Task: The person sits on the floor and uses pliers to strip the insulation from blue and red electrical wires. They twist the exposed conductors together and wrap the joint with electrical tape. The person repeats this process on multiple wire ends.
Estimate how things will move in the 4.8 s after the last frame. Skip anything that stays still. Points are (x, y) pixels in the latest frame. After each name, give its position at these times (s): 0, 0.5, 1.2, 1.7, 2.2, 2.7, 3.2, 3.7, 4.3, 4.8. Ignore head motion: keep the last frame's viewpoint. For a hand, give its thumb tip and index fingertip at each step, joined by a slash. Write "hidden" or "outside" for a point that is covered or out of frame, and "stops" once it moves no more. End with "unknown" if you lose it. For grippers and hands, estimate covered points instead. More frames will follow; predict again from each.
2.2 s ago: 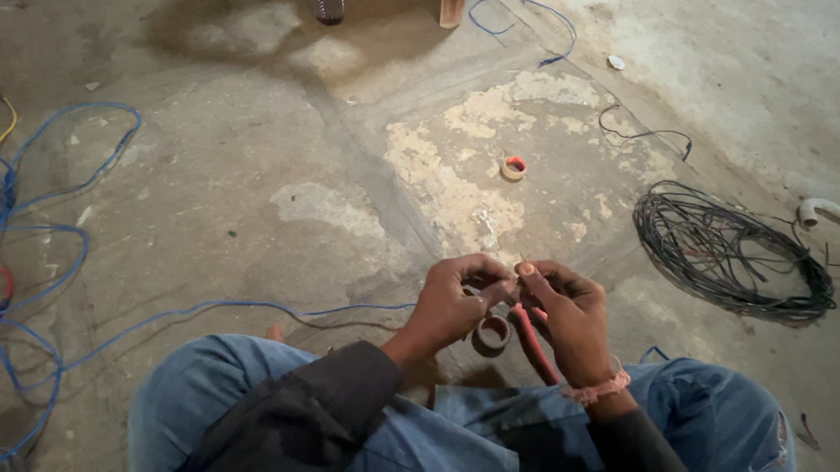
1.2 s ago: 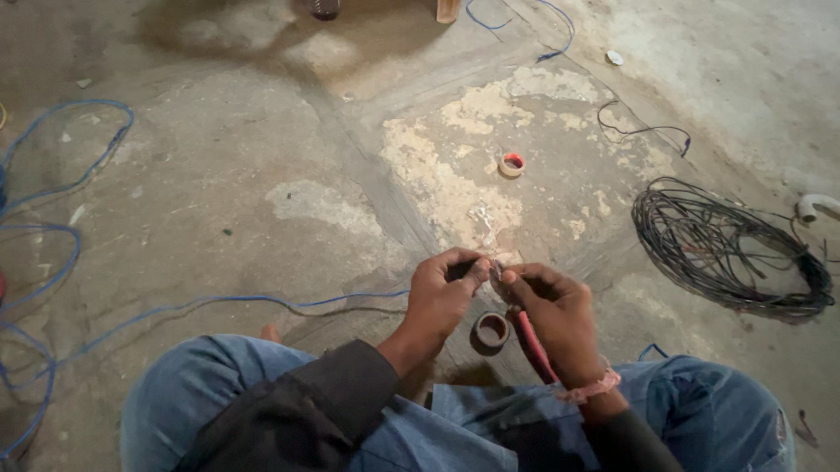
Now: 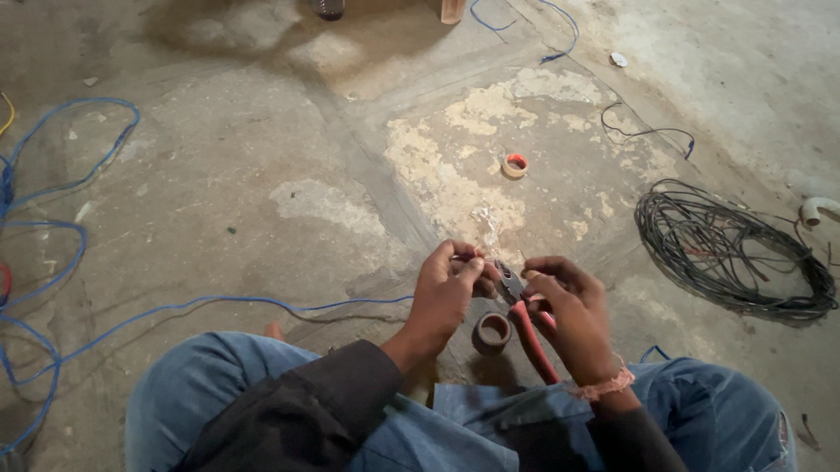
long blue electrical wire: (217, 298) (221, 299) (163, 354) (162, 351) (156, 358) (150, 363) (157, 357) (159, 354) (156, 360) (185, 338)
left hand: (477, 258)/(481, 255) (462, 252)/(461, 246) (470, 244)/(473, 240) (490, 257)/(491, 259) (491, 260)/(494, 259) (482, 240)/(483, 239) (492, 248)/(496, 230) (458, 211)/(454, 187) (461, 228)/(457, 216) (506, 266)/(505, 257)
right hand: (532, 282)/(525, 275) (481, 298)/(475, 283) (506, 293)/(494, 288) (511, 275)/(500, 277) (521, 270)/(509, 273) (510, 277)/(497, 277) (497, 290)/(487, 289) (501, 285)/(493, 285) (507, 279)/(501, 281) (513, 279)/(509, 273)

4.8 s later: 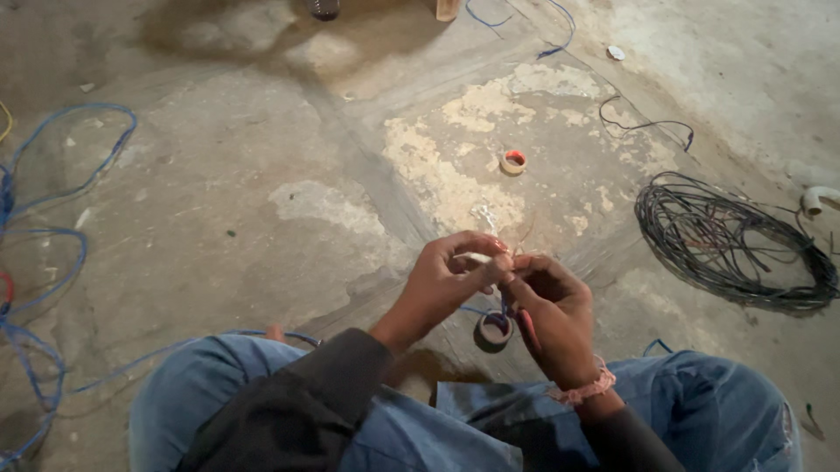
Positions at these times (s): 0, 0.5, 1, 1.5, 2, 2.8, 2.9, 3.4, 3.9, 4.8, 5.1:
long blue electrical wire: (184, 342) (235, 329) (231, 323) (231, 322) (227, 313) (226, 311) (227, 314) (226, 314) (222, 312) stops
right hand: (510, 277)/(506, 271) (510, 282)/(507, 266) (547, 255)/(543, 249) (520, 264)/(514, 262) (533, 259)/(524, 263) (523, 263)/(514, 269) (524, 265)/(514, 268) (513, 267)/(504, 275) stops

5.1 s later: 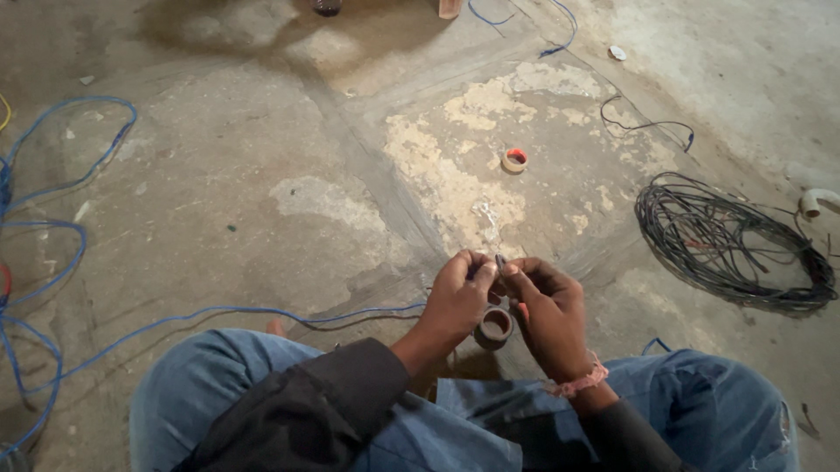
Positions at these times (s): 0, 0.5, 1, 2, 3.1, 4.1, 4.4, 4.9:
long blue electrical wire: (220, 308) (223, 311) (226, 315) (232, 315) (234, 316) (236, 306) (228, 284) (224, 259)
left hand: (492, 263)/(496, 267) (495, 266)/(499, 268) (489, 256)/(489, 257) (501, 283)/(499, 284) (507, 278)/(506, 261) (505, 289)/(510, 284) (483, 267)/(490, 263) (459, 265)/(476, 261)
right hand: (513, 268)/(502, 272) (515, 271)/(507, 270) (515, 271)/(503, 267) (528, 265)/(522, 263) (539, 268)/(537, 256) (546, 269)/(537, 253) (561, 257)/(560, 244) (531, 269)/(527, 258)

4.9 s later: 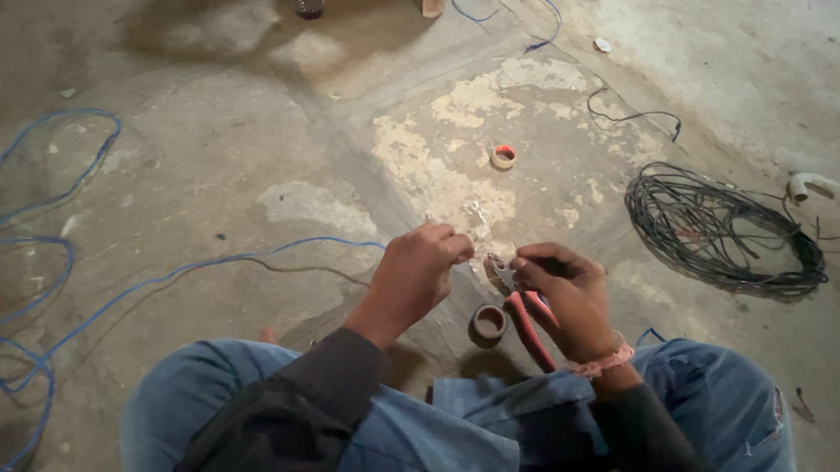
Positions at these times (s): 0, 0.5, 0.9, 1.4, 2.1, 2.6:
long blue electrical wire: (210, 262) (210, 260) (212, 268) (217, 270) (215, 294) (218, 295)
left hand: (447, 261)/(464, 257) (450, 263)/(465, 258) (468, 256)/(480, 217) (462, 248)/(465, 238) (487, 260)/(485, 255) (487, 256)/(487, 258)
right hand: (520, 264)/(516, 253) (526, 255)/(526, 244) (505, 267)/(514, 240) (514, 270)/(524, 247) (516, 258)/(512, 251) (507, 266)/(496, 264)

